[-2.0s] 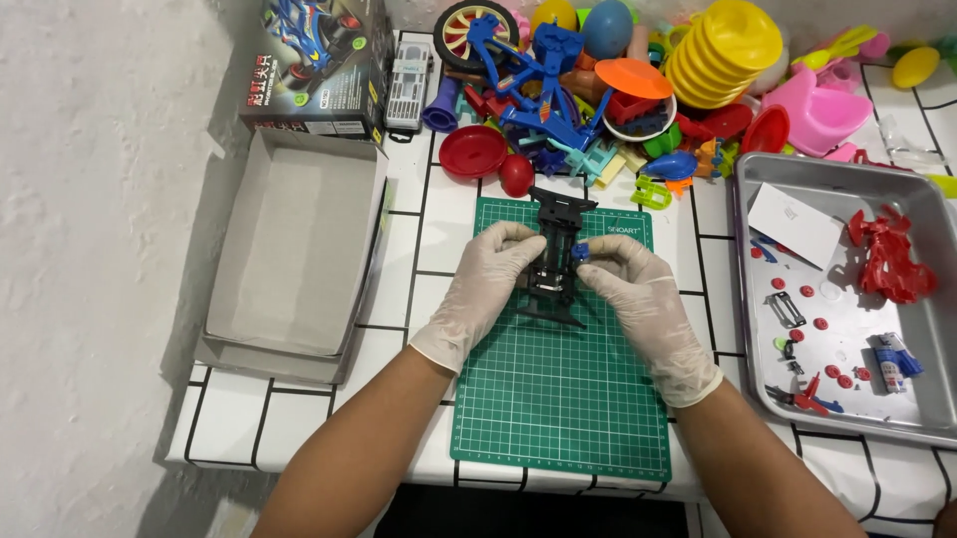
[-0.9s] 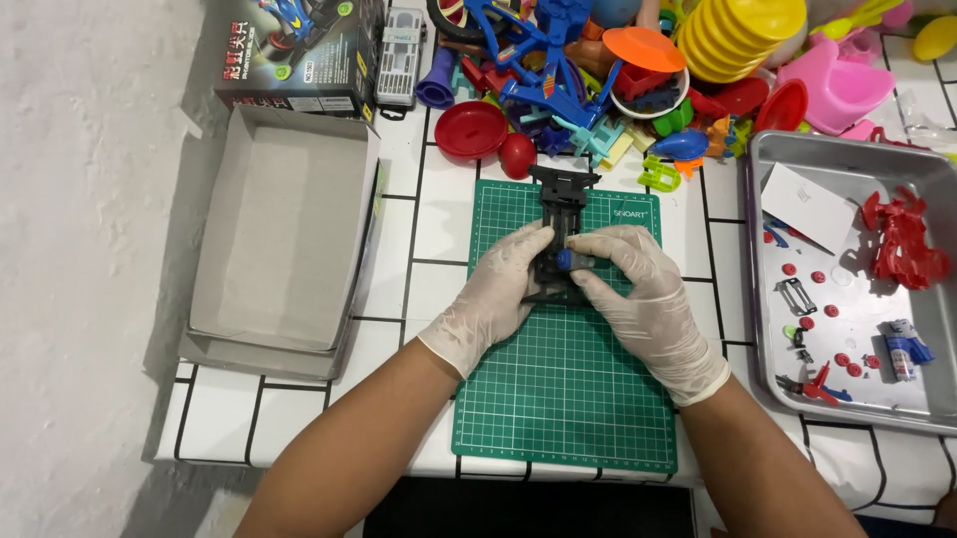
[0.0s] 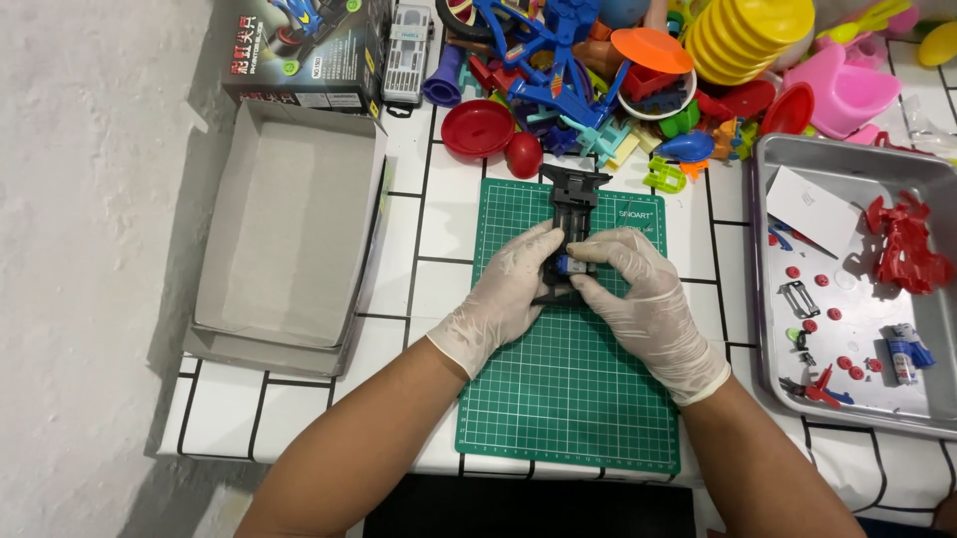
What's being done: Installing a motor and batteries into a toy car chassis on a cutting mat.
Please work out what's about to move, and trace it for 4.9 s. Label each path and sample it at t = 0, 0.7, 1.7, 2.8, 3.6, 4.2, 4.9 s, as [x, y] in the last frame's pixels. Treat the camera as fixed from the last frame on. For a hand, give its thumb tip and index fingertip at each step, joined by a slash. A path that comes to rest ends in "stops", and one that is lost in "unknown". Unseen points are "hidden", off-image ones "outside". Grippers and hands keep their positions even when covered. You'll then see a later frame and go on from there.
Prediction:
black toy car chassis: [570, 235] [575, 233] [584, 238] [576, 225] [580, 228] [579, 224] [582, 219]
left hand: [559, 236]/[572, 220] [573, 264]/[590, 224] [586, 274]/[601, 236] [583, 251]/[587, 208] [589, 259]/[591, 215] [579, 248]/[581, 208] [572, 230]/[593, 195]
right hand: [569, 277]/[571, 249] [574, 278]/[576, 253] [576, 280]/[577, 261] [607, 242]/[619, 218] [588, 251]/[595, 223] [613, 243]/[617, 210] [586, 257]/[626, 214]

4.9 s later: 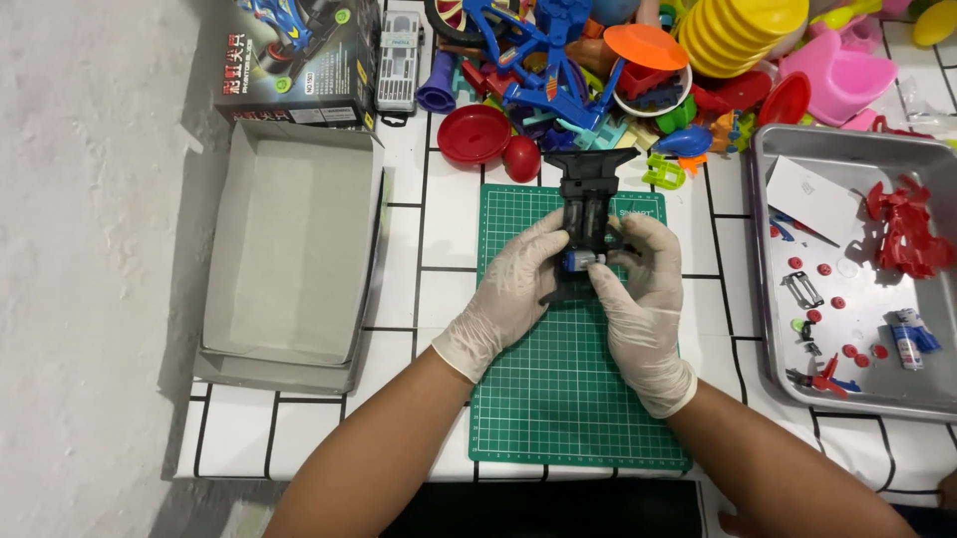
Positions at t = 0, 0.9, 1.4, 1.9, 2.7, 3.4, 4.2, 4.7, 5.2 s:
black toy car chassis: [585, 224] [585, 206] [594, 212] [593, 213] [587, 217] [580, 227] [564, 263] [565, 263] [582, 259]
small blue and silver motor: [582, 260] [588, 242] [587, 249] [584, 246] [581, 252] [580, 260] [578, 284] stops
left hand: [575, 236]/[595, 199] [594, 245]/[581, 201] [592, 250]/[585, 207] [588, 251]/[586, 209] [588, 251]/[579, 200] [593, 251]/[579, 207] [576, 285]/[551, 233] [575, 281]/[547, 242] [592, 235]/[593, 212]
right hand: [590, 262]/[629, 217] [613, 253]/[645, 201] [594, 260]/[597, 222] [588, 261]/[585, 232] [594, 260]/[609, 204] [596, 261]/[606, 205] [682, 247]/[686, 190] [667, 246]/[654, 209] [633, 254]/[630, 236]

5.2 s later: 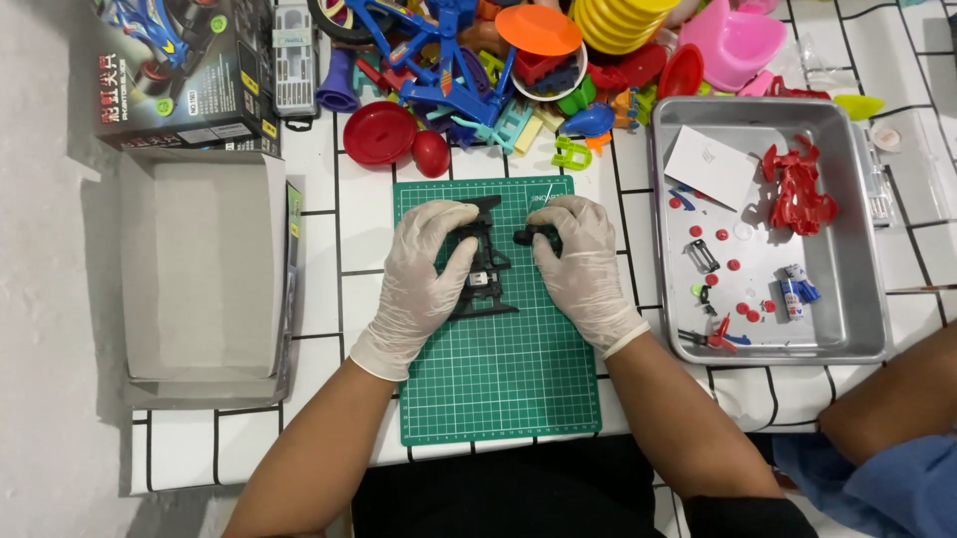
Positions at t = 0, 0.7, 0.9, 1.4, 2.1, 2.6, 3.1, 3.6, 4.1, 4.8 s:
black toy car chassis: [476, 257] [480, 260] [480, 258] [469, 263] [458, 282] [480, 312] [480, 315] [482, 314] [485, 310] [499, 323]
small blue and silver motor: [477, 278] [477, 278] [477, 278] [477, 278] [471, 296] [496, 311] [505, 304] stops
small light green gear: [697, 290] [697, 290] [699, 290] [685, 284] [660, 275] [569, 266] [497, 272] [493, 266] [497, 274] [517, 295]
left hand: [477, 236]/[476, 214] [474, 237]/[481, 218] [469, 235]/[477, 214] [463, 235]/[478, 207] [431, 272]/[437, 235] [445, 350]/[440, 303] [488, 258]/[485, 253] [497, 275]/[491, 268] [497, 272]/[491, 267] [504, 307]/[503, 266]
right hand: [538, 239]/[533, 223] [698, 297]/[696, 281] [703, 294]/[702, 278] [704, 298]/[704, 293] [658, 288]/[667, 257] [566, 270]/[562, 252] [512, 275]/[505, 269] [508, 276]/[505, 274] [546, 243]/[530, 223] [535, 252]/[526, 232]

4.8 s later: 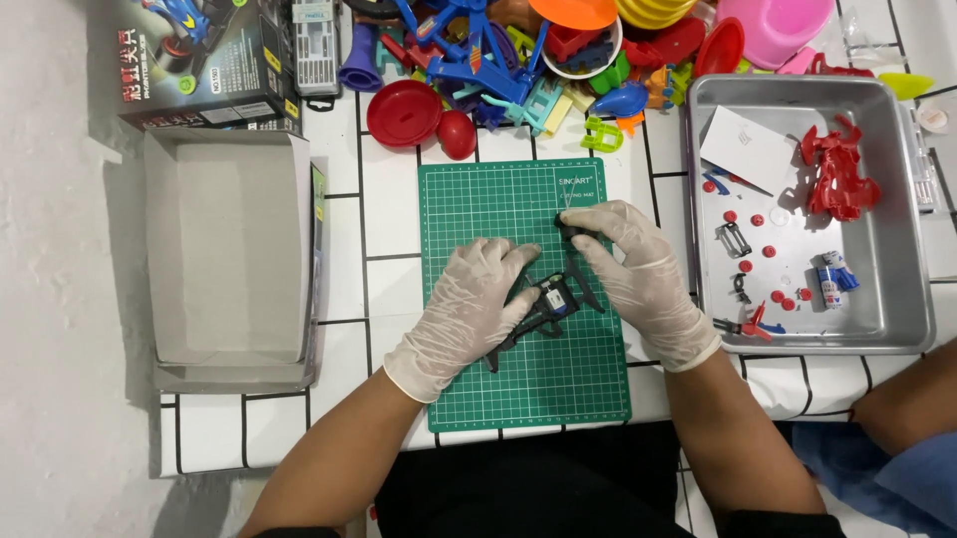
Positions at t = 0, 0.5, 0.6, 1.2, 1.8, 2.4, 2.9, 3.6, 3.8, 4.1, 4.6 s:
black toy car chassis: [532, 309] [534, 301] [534, 298] [538, 296] [536, 296] [531, 284] [519, 268] stops
small blue and silver motor: [555, 300] [555, 300] [555, 300] [555, 300] [555, 300] [555, 300] [535, 265] [538, 256] stops
small light green gear: [550, 281] hidden hidden hidden hidden hidden hidden hidden hidden hidden [531, 234]
black wheel with metal axle: [565, 221] [620, 341] [612, 351] [602, 355] [602, 352] [585, 328] [569, 304] [562, 287] stops
left hand: [536, 293]/[536, 252] [543, 331]/[552, 259] [542, 327]/[551, 258] [543, 321]/[558, 260] [542, 322]/[556, 263] [538, 314]/[549, 248] [528, 300]/[534, 235] [530, 298]/[536, 233] [530, 297]/[535, 234] [529, 297]/[533, 233] [525, 294]/[526, 226]
right hand: [572, 237]/[563, 216] [620, 344]/[616, 323] [608, 354]/[602, 334] [602, 357]/[593, 344] [607, 354]/[598, 340] [591, 329]/[582, 316] [565, 309]/[560, 292] [558, 298]/[560, 274] [558, 296]/[561, 274] [557, 288]/[561, 265] [561, 286]/[563, 263]

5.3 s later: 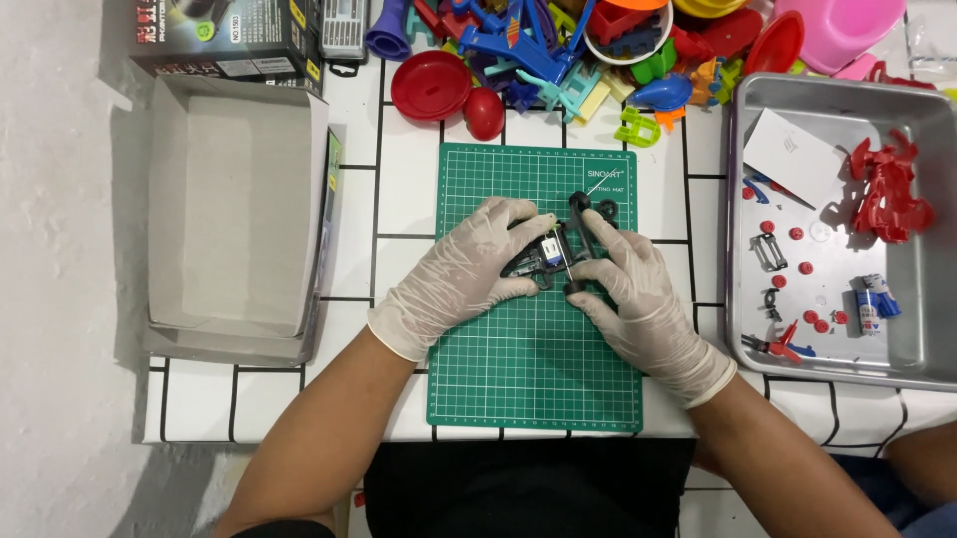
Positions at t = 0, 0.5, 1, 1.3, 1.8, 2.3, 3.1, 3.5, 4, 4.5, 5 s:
black toy car chassis: [534, 257] [537, 278] [528, 282] [532, 281] [536, 281] [536, 272] [524, 244] [515, 230] [530, 232] stops
small blue and silver motor: [552, 253] [555, 276] [545, 283] [549, 281] [552, 282] [554, 277] [534, 240] [527, 226] [537, 228] stops
small light green gear: [551, 242] [550, 257] [550, 255] [551, 254] [551, 255] [551, 255] hidden hidden hidden hidden [522, 212]
black wheel with metal axle: [574, 287] [574, 308] [568, 318] [572, 317] [571, 317] [580, 304] [586, 232] [580, 214] [590, 214] stops
left hand: [537, 291]/[550, 221] [543, 268]/[561, 238] [544, 258]/[548, 254] [543, 254]/[552, 248] [550, 258]/[556, 257] [542, 257]/[554, 230] [513, 238]/[507, 206] [501, 224]/[489, 200] [513, 223]/[501, 202] [511, 218]/[503, 196] [522, 224]/[511, 196]
right hand: [565, 291]/[573, 275] [568, 308]/[576, 298] [559, 321]/[565, 304] [563, 319]/[569, 304] [564, 317]/[567, 301] [570, 306]/[572, 281] [580, 243]/[602, 192] [582, 227]/[587, 196] [589, 224]/[596, 199] [583, 216]/[588, 188] [581, 222]/[589, 197]

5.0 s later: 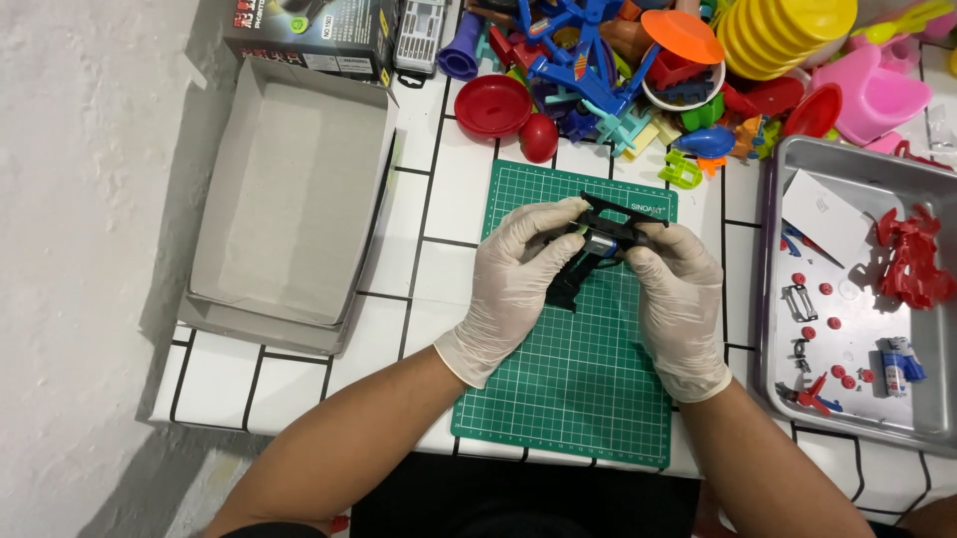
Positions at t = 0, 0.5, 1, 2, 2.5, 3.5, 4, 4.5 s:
black toy car chassis: [591, 253] [582, 253] [576, 284] [607, 176] [590, 191] [570, 199] [567, 215] [586, 219]
small blue and silver motor: [600, 245] [593, 242] [596, 276] [636, 201] [617, 211] [594, 221] [607, 237] [614, 241]
small light green gear: [582, 230] [580, 229] [591, 251] [654, 203] [646, 217] [618, 214] [632, 238] [639, 245]
black wheel with metal axle: [640, 239] hidden hidden [600, 253] [595, 249] [587, 252] hidden hidden
left hand: [589, 238]/[580, 210] [584, 231]/[576, 203] [592, 255]/[588, 196] [606, 268]/[592, 209] [603, 264]/[596, 240] [597, 253]/[588, 234] [602, 266]/[588, 248] [603, 268]/[592, 252]
right hand: [634, 248]/[642, 225] [627, 250]/[633, 226] [630, 249]/[623, 225] [657, 229]/[658, 217] [647, 231]/[649, 224] [617, 245]/[621, 232] [622, 255]/[671, 195] [630, 248]/[649, 225]

